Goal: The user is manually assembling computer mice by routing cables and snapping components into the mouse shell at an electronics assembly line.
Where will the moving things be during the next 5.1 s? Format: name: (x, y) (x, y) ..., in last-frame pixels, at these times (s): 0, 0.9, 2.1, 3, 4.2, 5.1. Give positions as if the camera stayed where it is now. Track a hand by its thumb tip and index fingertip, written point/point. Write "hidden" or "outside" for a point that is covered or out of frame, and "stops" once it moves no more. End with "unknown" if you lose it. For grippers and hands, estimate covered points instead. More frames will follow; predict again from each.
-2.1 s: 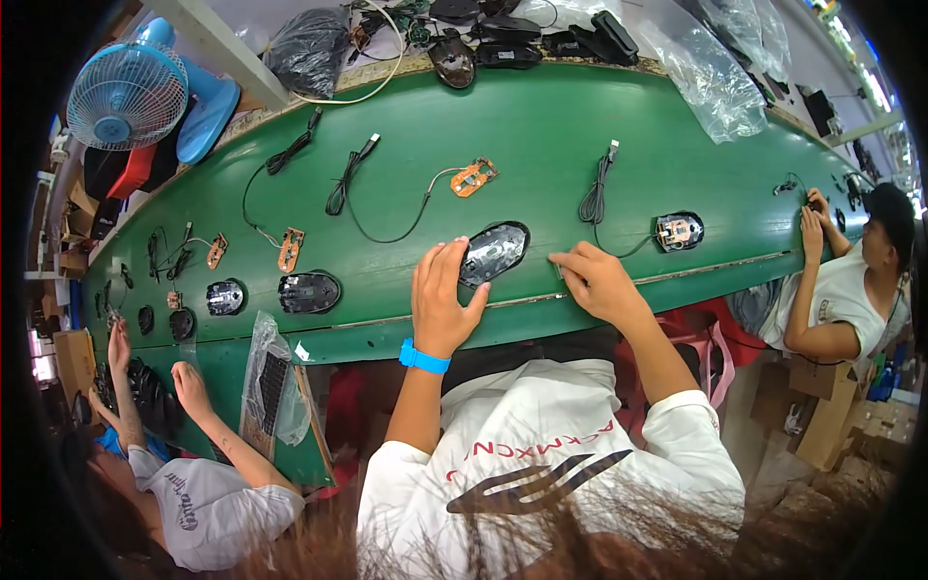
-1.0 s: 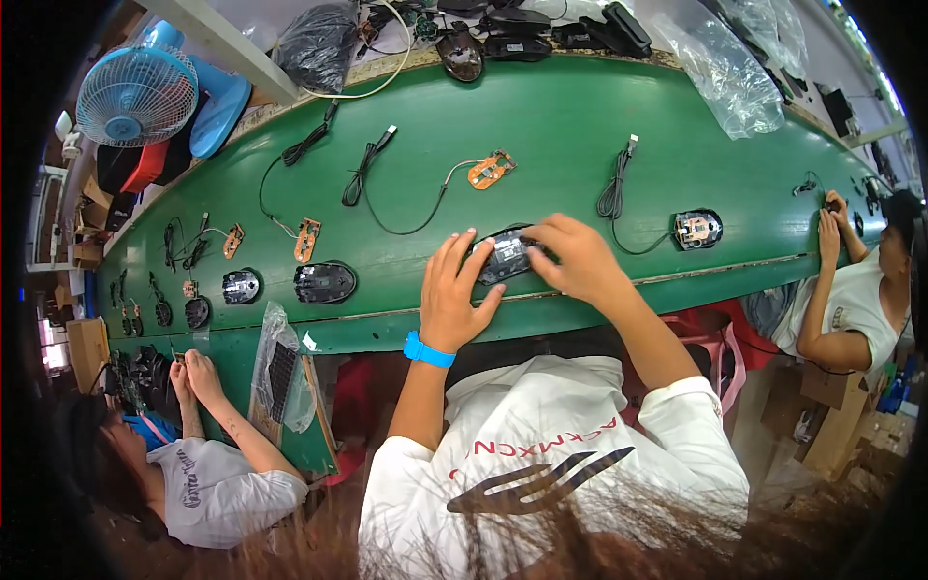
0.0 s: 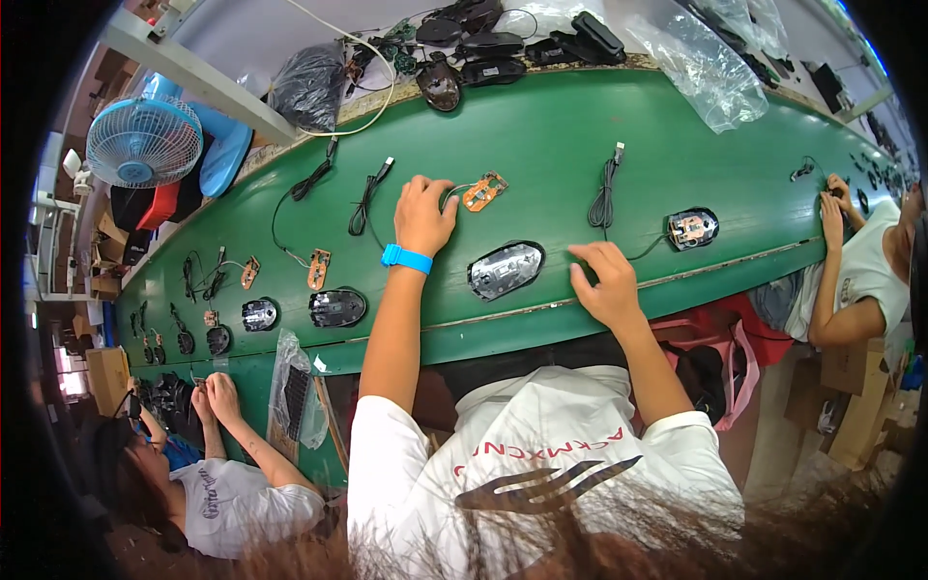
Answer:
black mouse bottom shell: (506, 270) (506, 270) (506, 270) (525, 255) (528, 254) (526, 273)
orange circuit board with USB cable: (483, 191) (495, 206) (532, 262) (545, 251) (555, 253) (541, 269)
left hand: (449, 200)/(445, 182) (457, 258)/(453, 253) (472, 290)/(468, 289) (493, 286)/(482, 288) (498, 279)/(489, 265) (503, 293)/(503, 251)
right hand: (576, 266)/(574, 251) (507, 225)/(510, 201) unknown

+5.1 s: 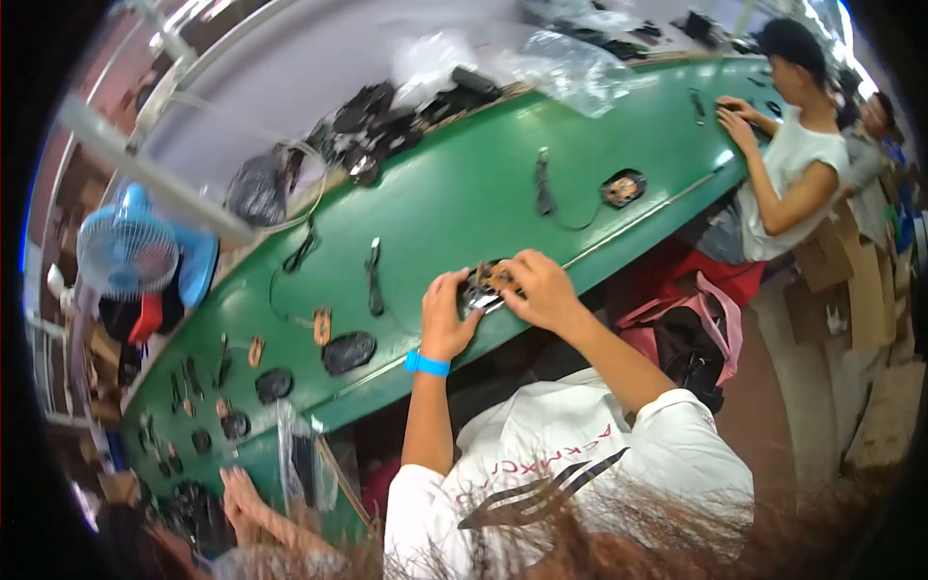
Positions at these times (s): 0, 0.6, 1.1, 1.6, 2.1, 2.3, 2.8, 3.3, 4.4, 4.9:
black mouse bottom shell: (486, 287) (476, 292) (478, 291) (479, 293) (486, 288) (485, 288) (489, 282) (491, 280) (498, 267) (501, 247)
orange circuit board with USB cable: (496, 278) (475, 285) (473, 283) (477, 284) (484, 286) (483, 286) (485, 281) (490, 281) (497, 273) (494, 254)
left hand: (474, 314)/(461, 277) (483, 328)/(471, 304) (484, 332)/(477, 306) (483, 335)/(482, 309) (478, 342)/(481, 313) (475, 346)/(480, 315) (478, 327)/(487, 296) (477, 322)/(494, 299) (490, 313)/(496, 299) (490, 293)/(494, 277)
right hand: (506, 292)/(504, 268) (500, 298)/(491, 282) (503, 299)/(490, 289) (506, 300)/(491, 295) (515, 300)/(497, 298) (513, 305)/(492, 300) (522, 314)/(497, 296) (525, 312)/(503, 292) (518, 314)/(507, 297) (547, 277)/(541, 256)

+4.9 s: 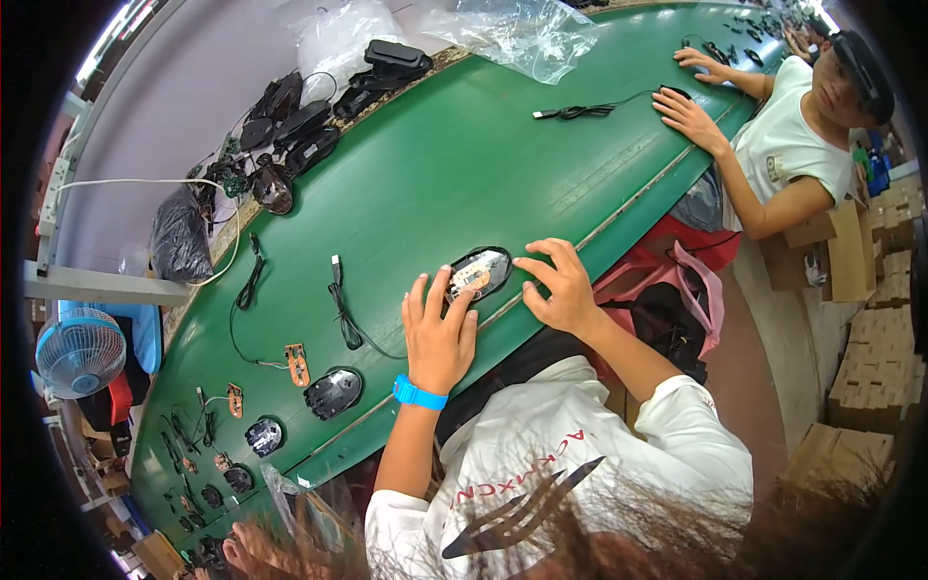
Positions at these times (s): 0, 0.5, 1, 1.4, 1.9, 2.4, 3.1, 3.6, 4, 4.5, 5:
black mouse bottom shell: (334, 393) (334, 393) (334, 393) (353, 384) (352, 372) (367, 359) (380, 356) (381, 357) (376, 364) stops
small clear plastic lens: hidden hidden hidden hidden hidden hidden (423, 275) (463, 229) (500, 190) (583, 174) (570, 185)
left hand: (467, 312)/(469, 293) (406, 387)/(408, 379) (383, 407)/(365, 394) (366, 395)/(312, 382) (368, 390)/(311, 378) (383, 380)/(333, 364) (386, 382)/(344, 362) (387, 385)/(345, 364) (385, 392)/(345, 370) stops
right hand: (530, 284)/(523, 261) (557, 132)/(554, 112) (556, 71)/(555, 58) (563, 68)/(567, 65) (556, 61)/(562, 57) (551, 128)/(549, 113) (427, 279)/(414, 266) (423, 273)/(409, 267) (495, 192)/(488, 180) (592, 169)/(588, 166) (575, 179)/(568, 168)

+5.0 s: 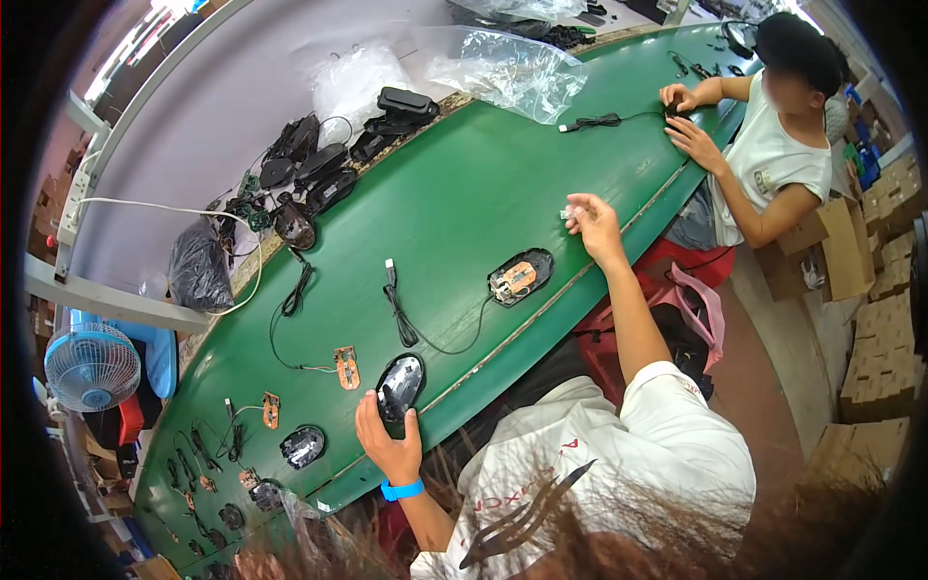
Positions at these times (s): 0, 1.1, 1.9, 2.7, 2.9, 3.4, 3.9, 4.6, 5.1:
orange circuit board with USB cable: (347, 367) (347, 367) (347, 367) (347, 367) (347, 367) (347, 367) (347, 367) (351, 356) (366, 391)
small clear plastic lens: (568, 213) hidden (559, 192) (455, 357) (425, 369) (403, 380) hidden hidden hidden
right hand: (573, 207)/(565, 198) (593, 171)/(601, 174) (556, 206)/(547, 186) (467, 363)/(456, 355) (440, 370)/(433, 367) (422, 371)/(409, 374) (442, 351)/(431, 347) (382, 347)/(364, 321) (411, 367)/(373, 346)

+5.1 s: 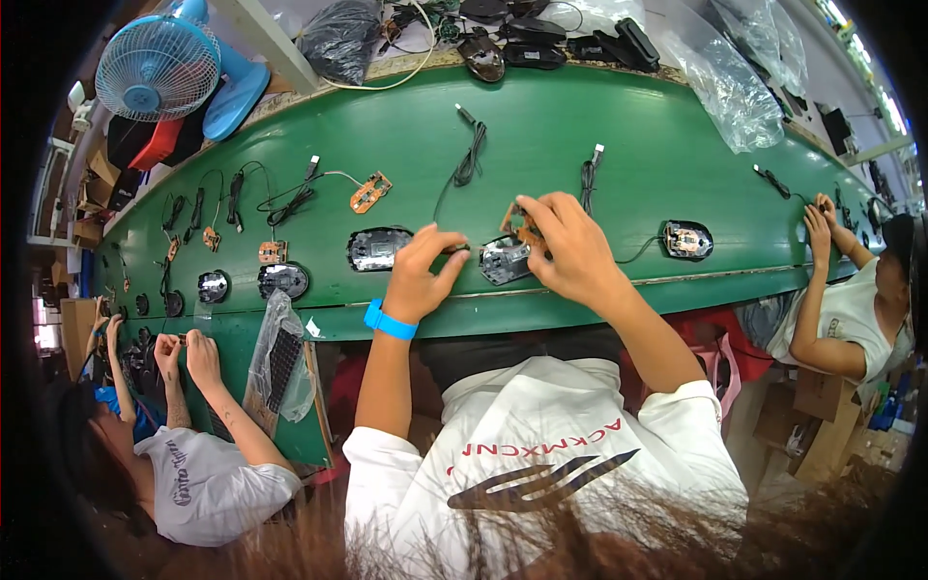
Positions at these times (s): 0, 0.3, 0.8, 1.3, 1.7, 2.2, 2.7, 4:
orange circuit board with USB cable: (522, 226) (530, 254) (531, 254) (514, 268) (521, 236) (526, 251) stops
left hand: (463, 253)/(459, 243) (471, 278)/(467, 272) (477, 275)/(474, 269) (475, 274)/(471, 270) (473, 269)/(469, 266) (472, 264)/(468, 261) (475, 262)/(475, 260) (488, 293)/(501, 265)
right hand: (539, 243)/(525, 198) (545, 274)/(531, 230) (548, 274)/(533, 230) (533, 289)/(519, 245) (537, 255)/(526, 216) (537, 271)/(533, 227) (534, 278)/(530, 235) (542, 271)/(536, 240)

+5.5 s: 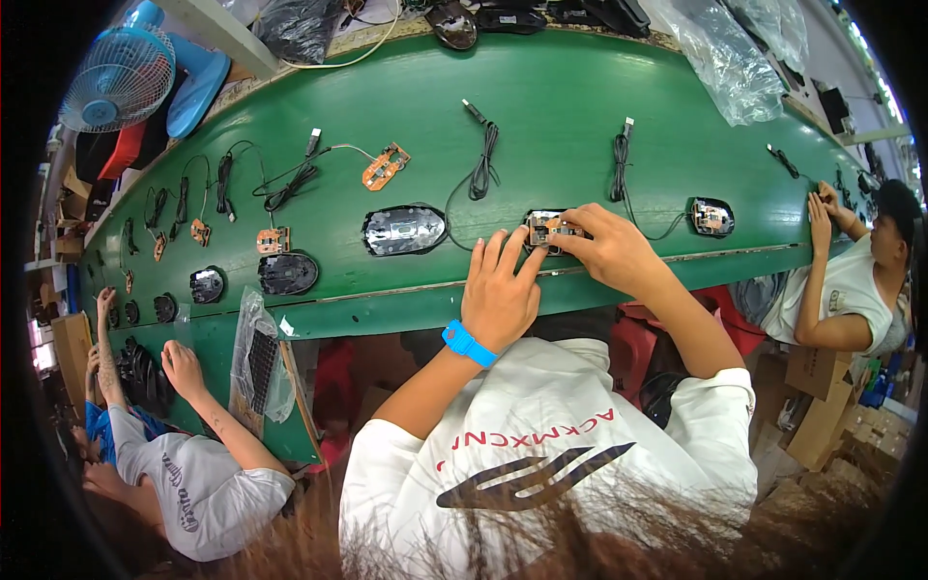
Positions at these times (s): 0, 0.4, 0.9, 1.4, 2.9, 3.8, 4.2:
left hand: (527, 281)/(541, 246) (516, 289)/(536, 254) (514, 286)/(535, 252) (522, 264)/(551, 239) (525, 261)/(548, 247) (537, 260)/(555, 238) (421, 275)/(420, 247)
right hand: (573, 248)/(555, 235) (572, 257)/(551, 239) (573, 268)/(551, 239) (575, 271)/(556, 240) (573, 276)/(560, 253) (635, 246)/(636, 214) (659, 192)/(667, 160)

